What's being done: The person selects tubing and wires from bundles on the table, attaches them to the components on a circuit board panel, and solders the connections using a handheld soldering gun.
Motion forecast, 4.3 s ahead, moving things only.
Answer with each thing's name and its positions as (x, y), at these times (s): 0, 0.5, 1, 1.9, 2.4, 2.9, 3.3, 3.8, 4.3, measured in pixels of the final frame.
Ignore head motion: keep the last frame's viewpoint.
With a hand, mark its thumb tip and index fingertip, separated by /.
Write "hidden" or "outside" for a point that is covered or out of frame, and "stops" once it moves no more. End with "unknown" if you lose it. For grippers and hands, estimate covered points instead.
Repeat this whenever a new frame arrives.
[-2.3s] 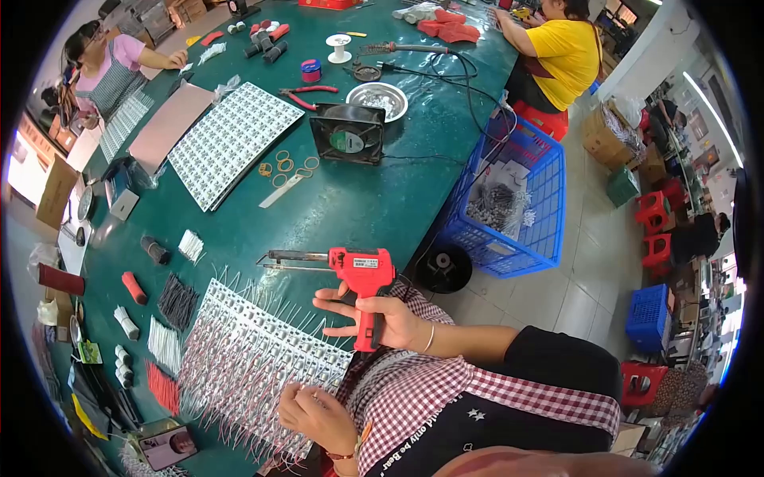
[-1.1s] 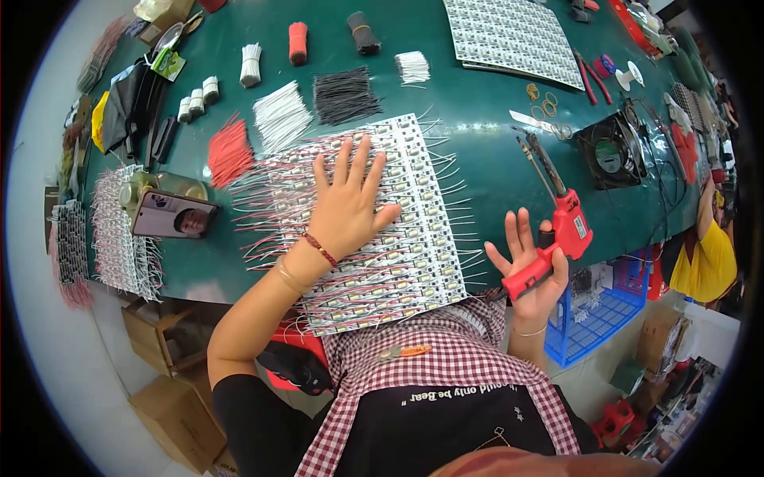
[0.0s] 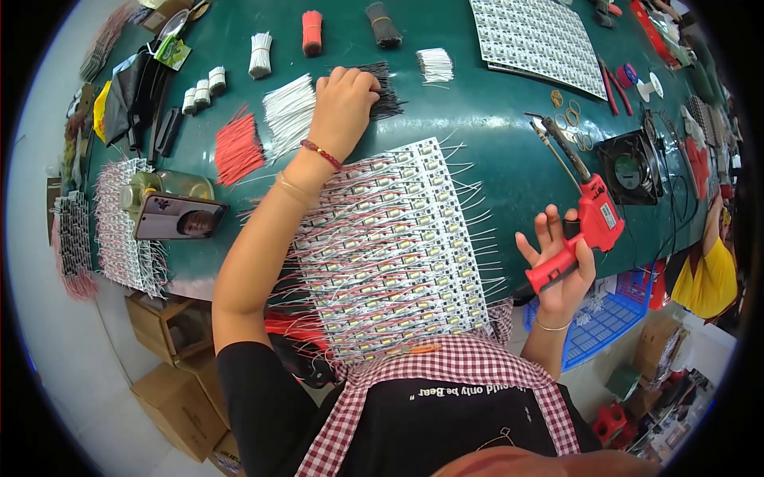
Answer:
red soldering gun: (596, 215) (597, 218) (599, 221) (606, 223) (615, 203) (544, 180) (540, 197) stops
small bunch of black wires: (369, 86) (375, 88) (389, 97) (427, 123) (454, 143) (495, 225) stops
left hand: (373, 94)/(372, 90) (377, 91)/(390, 86) (391, 107)/(403, 91) (374, 114)/(373, 106) (451, 151)/(468, 152) (489, 223)/(495, 226) (493, 233)/(492, 231) (494, 229)/(490, 231) (488, 227)/(490, 219)

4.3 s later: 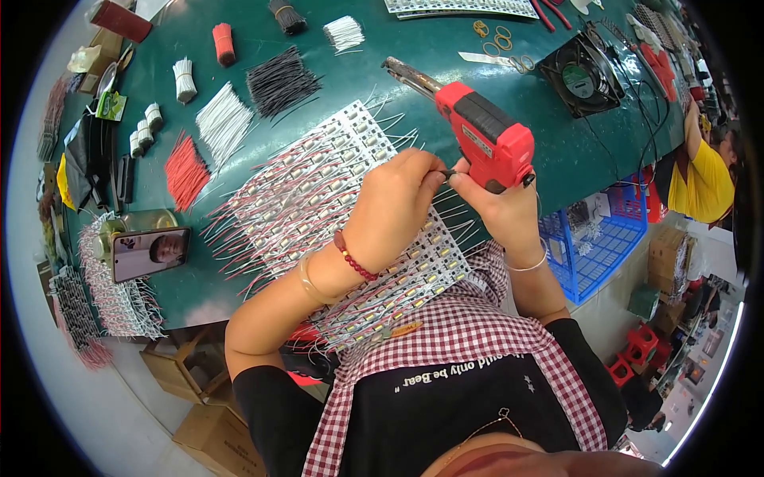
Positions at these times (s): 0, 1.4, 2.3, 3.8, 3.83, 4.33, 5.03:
red soldering gun: (482, 131) (487, 126) (456, 139) (468, 138) (468, 139) (470, 158) (467, 163)
small bunch of black wires: (448, 174) (443, 179) (344, 114) hidden hidden hidden hidden
left hand: (437, 177)/(437, 169) (437, 186)/(436, 177) (323, 132)/(338, 120) (331, 132)/(337, 119) (330, 132)/(336, 118) (339, 146)/(347, 130) unknown
right hand: (453, 176)/(463, 163) (452, 183)/(458, 139) (440, 171)/(448, 174) (445, 178)/(451, 172) (446, 178)/(453, 172) (451, 196)/(455, 186) (449, 201)/(452, 191)

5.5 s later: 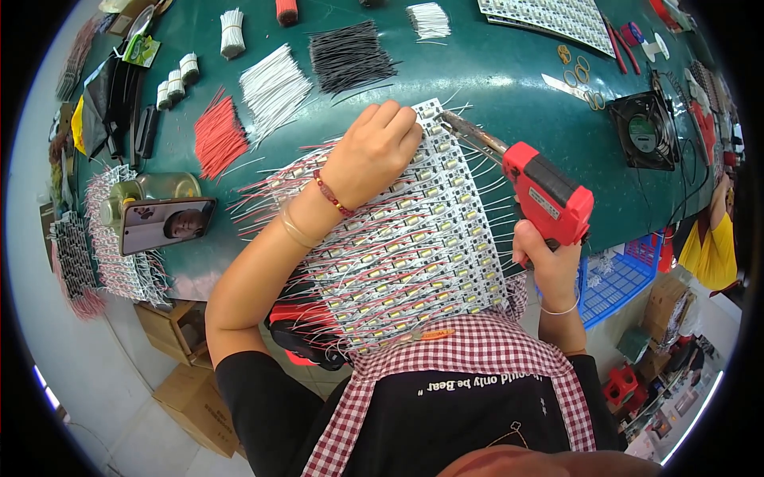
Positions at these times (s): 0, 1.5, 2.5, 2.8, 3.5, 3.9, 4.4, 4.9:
red soldering gun: (543, 191) (534, 221) (551, 218) (540, 215) (556, 215) (681, 253) (697, 221) (547, 205)
left hand: (404, 144)/(416, 129) (412, 162)/(425, 144) unknown
right hand: (513, 225)/(519, 216) (504, 255)/(511, 233) (518, 248)/(520, 228) (515, 244)/(515, 226) (529, 242)/(528, 216) (660, 262)/(651, 226) (683, 199)/(679, 191) (525, 237)/(522, 213)

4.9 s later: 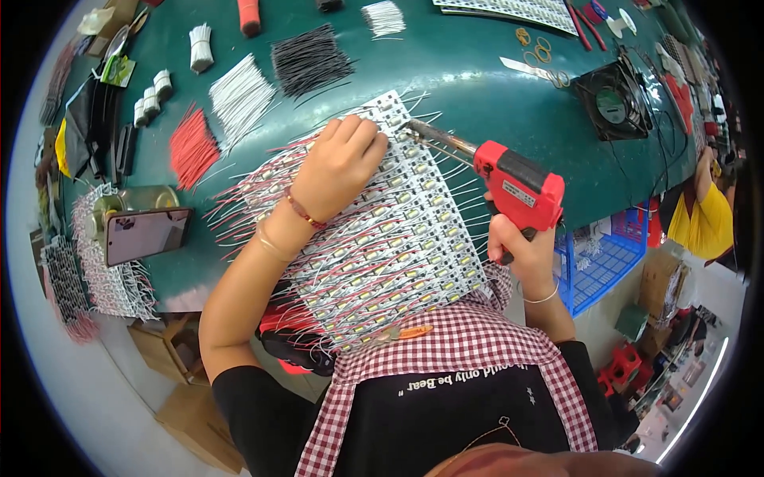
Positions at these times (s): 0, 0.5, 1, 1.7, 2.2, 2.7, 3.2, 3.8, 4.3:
red soldering gun: (516, 184) (520, 212) (513, 220) (513, 222) (514, 223) (514, 225) (527, 223) (524, 240) (513, 248)
left hand: (369, 154)/(382, 138) (381, 168)/(397, 150) (382, 168)/(395, 151) (379, 169)/(395, 151) (381, 171)/(395, 150) (380, 170)/(395, 149) (381, 170)/(394, 151) (391, 186)/(403, 168) (389, 187)/(403, 168)
right hand: (495, 218)/(491, 195) (496, 241)/(493, 217) (489, 251)/(488, 234) (488, 252)/(489, 228) (488, 253)/(489, 239) (485, 257)/(486, 239) (496, 252)/(496, 223) (497, 266)/(496, 239) (482, 277)/(484, 265)

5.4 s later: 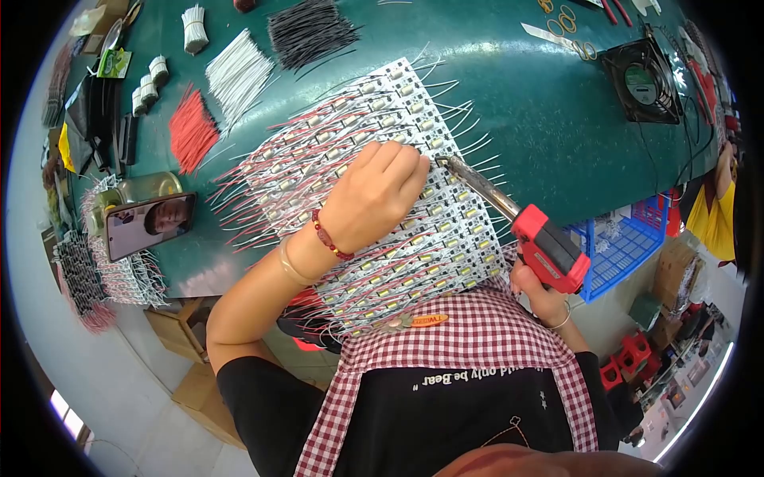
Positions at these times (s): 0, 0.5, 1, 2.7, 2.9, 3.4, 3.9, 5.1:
red soldering gun: (547, 244) (545, 248) (555, 252) (547, 262) (550, 261) (563, 254) (563, 253) (545, 267)
left hand: (410, 185)/(418, 165) (413, 182)/(429, 160) (415, 193)/(431, 171) (420, 198)/(434, 178) (420, 198)/(434, 178) (382, 166)/(393, 155) (407, 161)/(414, 158) (423, 213)/(441, 194)
right hand: (512, 273)/(512, 262) (508, 277)/(508, 260) (518, 282)/(516, 267) (510, 289)/(510, 274) (514, 286)/(513, 268) (527, 278)/(529, 252) (531, 274)/(533, 240) (514, 292)/(512, 283)

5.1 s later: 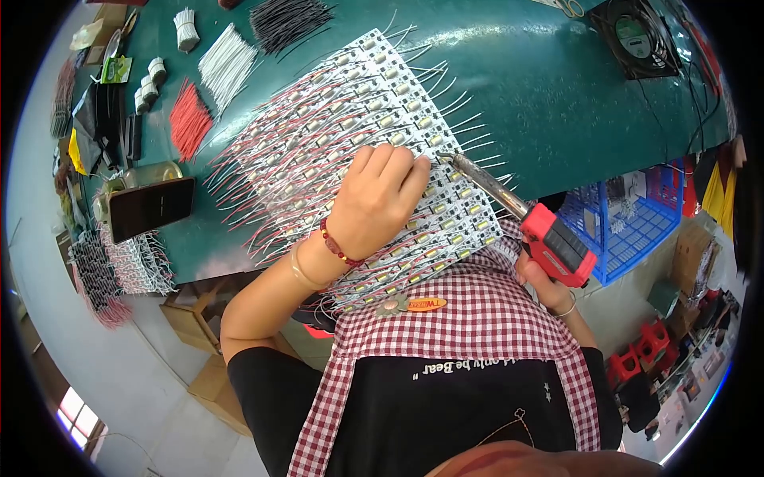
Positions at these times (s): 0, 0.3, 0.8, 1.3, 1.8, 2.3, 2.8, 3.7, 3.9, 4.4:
red soldering gun: (552, 241) (547, 242) (543, 248) (554, 248) (559, 251) (545, 263) (542, 263) (552, 264) (552, 264) (563, 265)
left hand: (410, 181)/(427, 160) (412, 181)/(428, 157) (413, 184)/(427, 159) (412, 184)/(426, 160) (384, 194)/(398, 171) (412, 195)/(432, 171) (417, 196)/(431, 172) (418, 197)/(436, 170) (418, 195)/(427, 175) (413, 219)/(427, 195)
right hand: (519, 269)/(517, 259) (513, 270)/(514, 258) (510, 275)/(513, 265) (515, 273)/(517, 262) (519, 277)/(518, 267) (510, 285)/(513, 278) (511, 285)/(514, 278) (516, 289)/(516, 282) (515, 288)/(516, 281) (528, 289)/(528, 251)

